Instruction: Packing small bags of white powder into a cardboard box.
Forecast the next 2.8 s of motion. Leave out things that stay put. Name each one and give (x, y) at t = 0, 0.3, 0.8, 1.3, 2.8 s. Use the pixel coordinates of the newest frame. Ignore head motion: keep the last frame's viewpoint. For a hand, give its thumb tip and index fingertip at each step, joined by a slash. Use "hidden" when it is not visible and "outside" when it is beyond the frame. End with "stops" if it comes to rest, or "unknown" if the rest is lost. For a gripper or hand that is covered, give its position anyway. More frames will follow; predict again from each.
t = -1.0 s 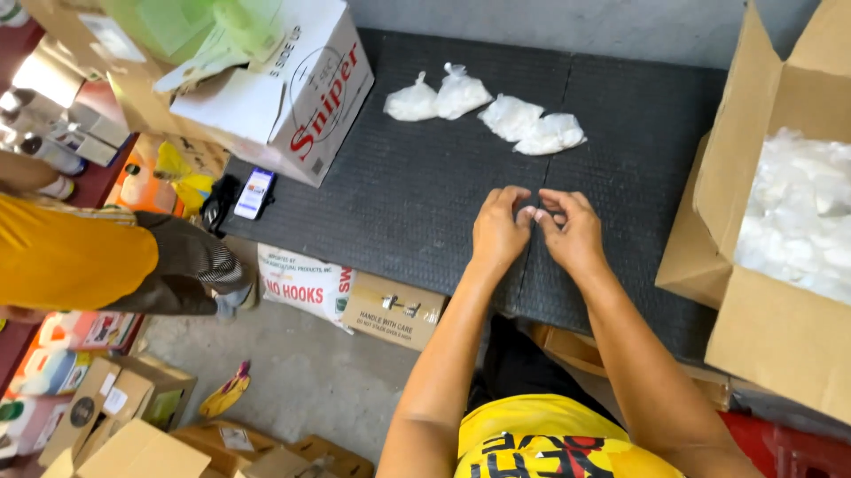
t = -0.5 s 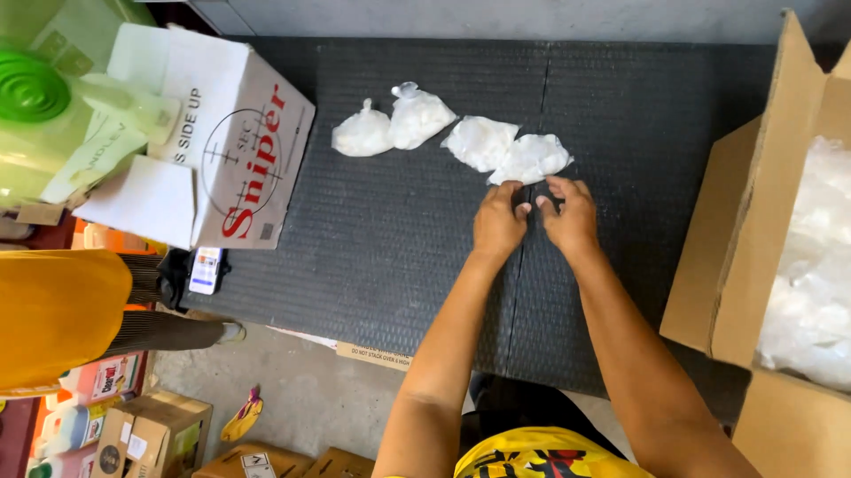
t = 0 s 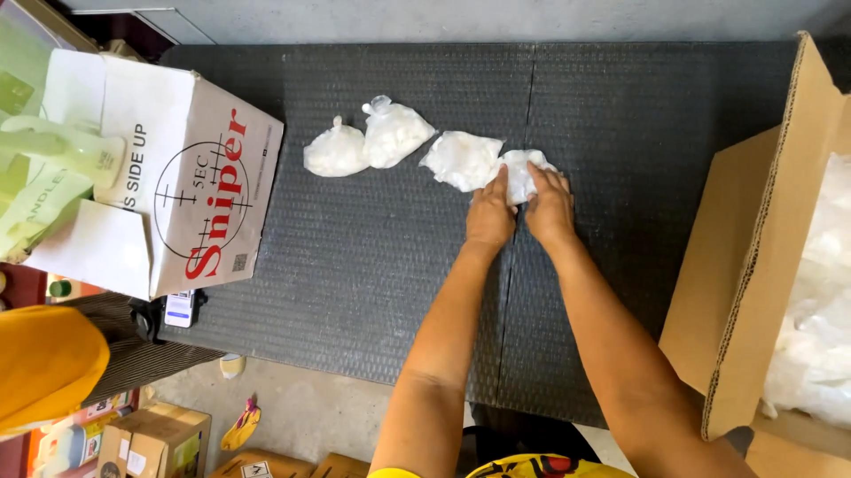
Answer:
small bag of white powder: (523, 174) (518, 192) (528, 280) outside outside
left hand: (515, 211)/(502, 165) (500, 220)/(500, 203) (512, 285)/(511, 277) outside outside
right hand: (532, 195)/(532, 162) (533, 210)/(527, 195) (543, 276)/(547, 270) outside outside

